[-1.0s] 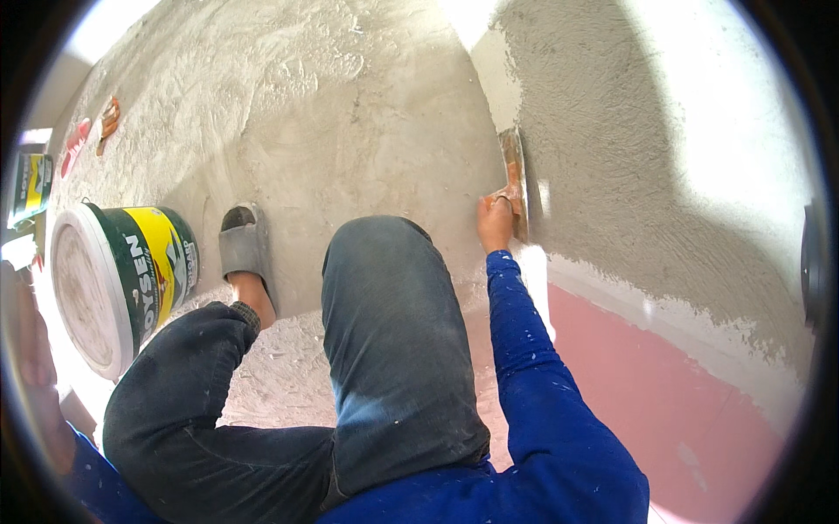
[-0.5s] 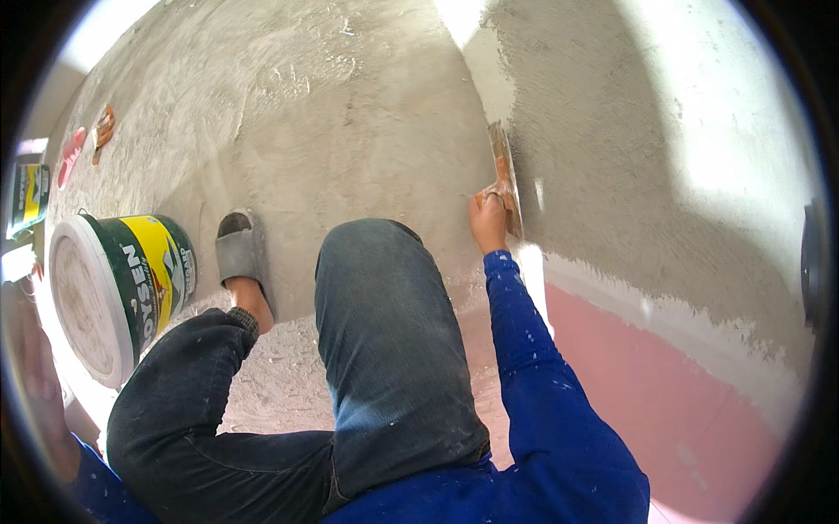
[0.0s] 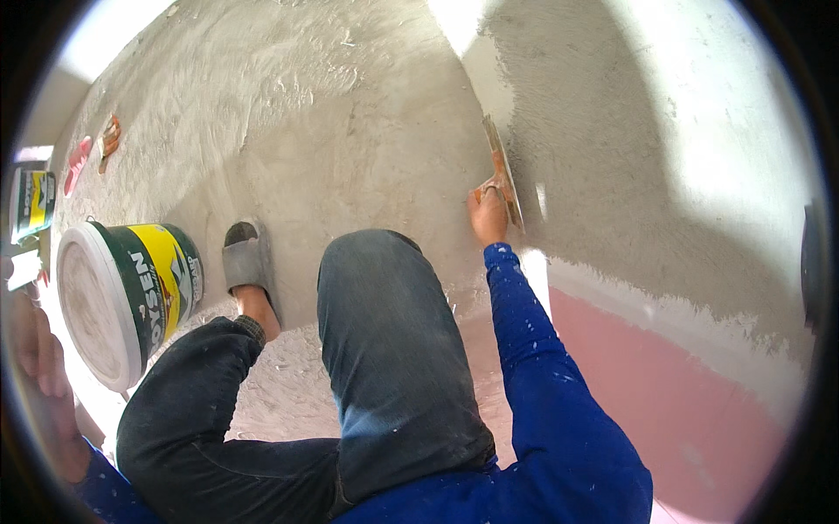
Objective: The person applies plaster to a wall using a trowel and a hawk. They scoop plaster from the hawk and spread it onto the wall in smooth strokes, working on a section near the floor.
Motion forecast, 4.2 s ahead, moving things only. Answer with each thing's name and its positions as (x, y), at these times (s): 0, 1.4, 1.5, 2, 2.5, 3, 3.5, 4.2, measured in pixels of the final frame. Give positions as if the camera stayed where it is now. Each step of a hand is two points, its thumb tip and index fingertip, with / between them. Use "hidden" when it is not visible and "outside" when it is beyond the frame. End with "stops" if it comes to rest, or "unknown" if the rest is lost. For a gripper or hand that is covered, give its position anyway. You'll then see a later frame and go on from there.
steel plastering trowel with orange handle: (502, 174) (397, 69) (424, 57) (496, 204) (498, 195) (506, 188) (538, 197) (545, 212)
wide metal putty knife: hidden (198, 89) (214, 79) (111, 124) (102, 166) (120, 165) (131, 148) (155, 149)
right hand: (472, 193)/(483, 195) (353, 191)/(394, 216) (365, 177)/(402, 203) (471, 228)/(479, 223) (473, 205)/(481, 201) (477, 195)/(485, 198) (501, 214)/(511, 215) (503, 229)/(513, 229)

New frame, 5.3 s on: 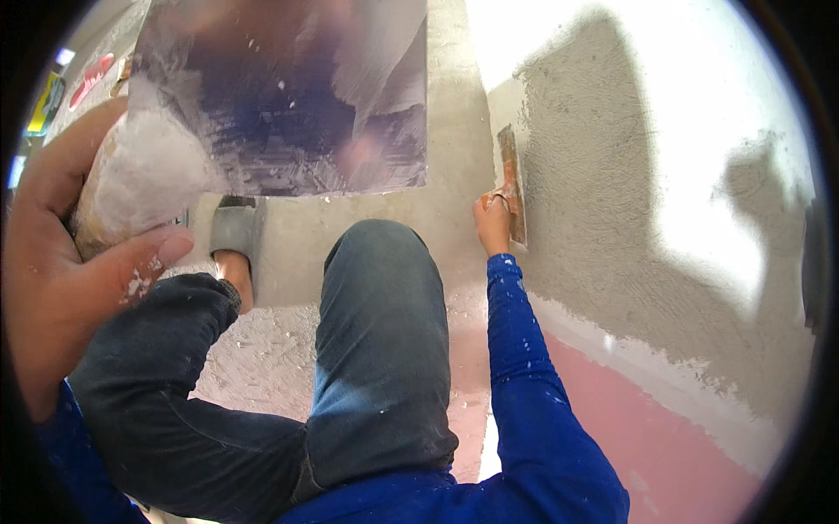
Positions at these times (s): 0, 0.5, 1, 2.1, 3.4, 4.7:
steel plastering trowel with orange handle: (511, 185) (541, 175) (505, 184) (513, 211) (513, 200) (534, 163)
wide metal putty knife: (262, 105) (249, 116) (258, 138) (264, 140) (262, 145) (229, 122)
left hand: (149, 243)/(133, 131) (159, 257)/(130, 142) (149, 260)/(125, 159) (177, 247)/(161, 159) (173, 252)/(159, 194) (155, 261)/(146, 153)
right hand: (478, 201)/(488, 200) (497, 178)/(508, 180) (473, 198)/(483, 196) (482, 223)/(489, 225) (479, 213)/(491, 211) (497, 173)/(509, 175)

